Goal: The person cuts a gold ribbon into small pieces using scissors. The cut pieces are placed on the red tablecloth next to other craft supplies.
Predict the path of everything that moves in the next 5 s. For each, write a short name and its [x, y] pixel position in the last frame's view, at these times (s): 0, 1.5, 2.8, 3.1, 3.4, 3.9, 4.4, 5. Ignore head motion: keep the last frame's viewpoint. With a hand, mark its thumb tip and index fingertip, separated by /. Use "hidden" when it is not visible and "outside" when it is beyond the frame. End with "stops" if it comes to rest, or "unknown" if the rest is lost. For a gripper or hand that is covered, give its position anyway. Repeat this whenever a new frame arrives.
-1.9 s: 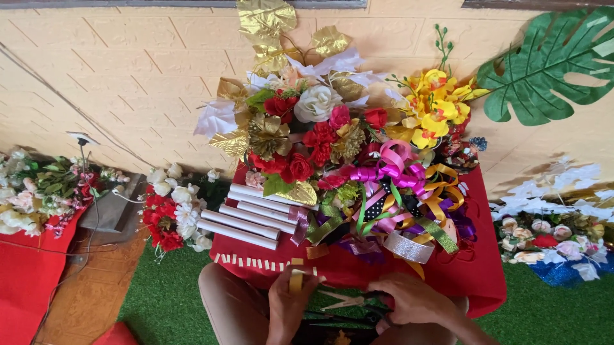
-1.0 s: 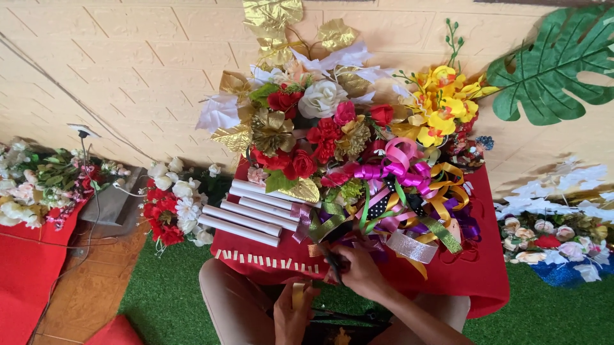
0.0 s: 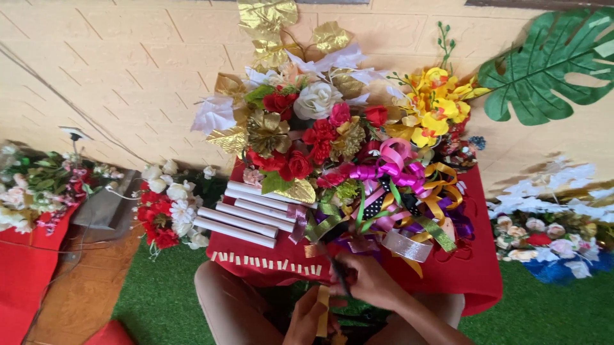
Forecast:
black-handled scissors: [336, 268] [375, 284] [377, 278] [375, 287] [372, 289] [352, 256] [336, 261] [316, 251]
gold ribbon roll: [322, 309] [332, 296] [330, 297] [307, 278] [309, 277] [303, 286] [303, 291] [308, 307]
small cut ribbon piece: hidden hidden [336, 261] [334, 282] [333, 286] [328, 281] [325, 282] [324, 271]
left hand: [325, 302]/[338, 292] [339, 273]/[349, 284] [336, 277]/[351, 288] [325, 274]/[327, 276] [329, 279]/[326, 275] [322, 279]/[317, 280] [323, 283]/[318, 285] [323, 302]/[323, 307]
right hand: [329, 292]/[332, 279] [387, 316]/[381, 302] [387, 302]/[378, 288] [397, 299]/[381, 285] [390, 301]/[379, 296] [339, 283]/[339, 270] [329, 280]/[330, 270] [328, 264]/[320, 254]

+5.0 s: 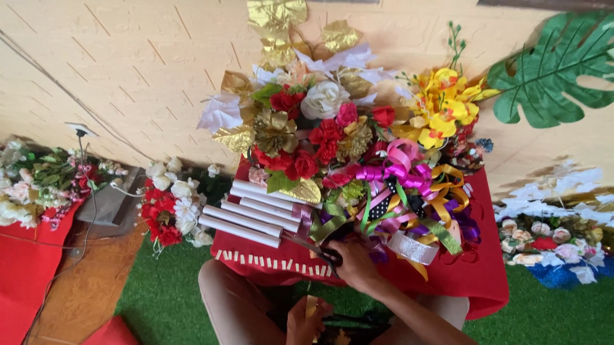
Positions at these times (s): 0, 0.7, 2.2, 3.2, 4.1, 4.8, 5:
black-handled scissors: [319, 251] [343, 282] [394, 284] [390, 283] [385, 289] [356, 251] [351, 253]
gold ribbon roll: [311, 307] [339, 314] [347, 297] [348, 296] [323, 275] [315, 280] [314, 281]
small cut ribbon piece: hidden hidden hidden [350, 267] [346, 285] [337, 275] [337, 275]
left hand: [327, 302]/[327, 307] [343, 304]/[355, 302] [350, 272]/[361, 277] [350, 271]/[363, 276] [343, 280]/[339, 268] [333, 273]/[327, 271] [333, 274]/[326, 273]
right hand: [332, 264]/[324, 254] [344, 301]/[342, 285] [411, 314]/[399, 300] [402, 307]/[392, 296] [409, 298]/[389, 288] [346, 273]/[346, 260] [343, 273]/[343, 262]

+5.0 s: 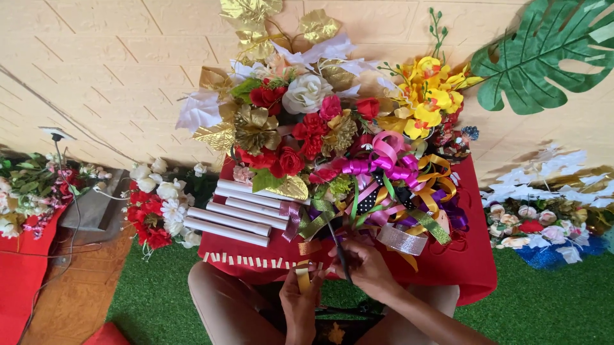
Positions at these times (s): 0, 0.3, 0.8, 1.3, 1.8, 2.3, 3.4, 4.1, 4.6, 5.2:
black-handled scissors: [339, 248] [322, 251] [310, 251] [337, 264] [329, 280] [337, 269] [372, 282] [373, 281] [372, 285] [365, 257]
gold ribbon roll: [303, 279] [307, 301] [319, 307] [330, 314] [332, 316] [338, 308] [331, 295] [330, 295] [303, 275] [297, 280]
small cut ribbon piece: hidden hidden hidden hidden hidden hidden hidden [333, 266] [331, 278] [324, 271]
left hand: [321, 270]/[315, 270] [317, 291]/[323, 296] [331, 302]/[332, 303] [336, 304]/[344, 301] [337, 299]/[346, 299] [346, 296]/[348, 275] [335, 269]/[342, 282] [335, 269]/[343, 279] [321, 272]/[319, 269] [317, 272]/[312, 270]
right hand: [331, 269]/[331, 258] [330, 263]/[321, 250] [327, 261]/[318, 245] [338, 285]/[337, 275] [335, 300]/[327, 281] [337, 291]/[336, 279] [385, 310]/[382, 303] [383, 304]/[377, 298] [383, 303]/[375, 300] [356, 282]/[358, 272]

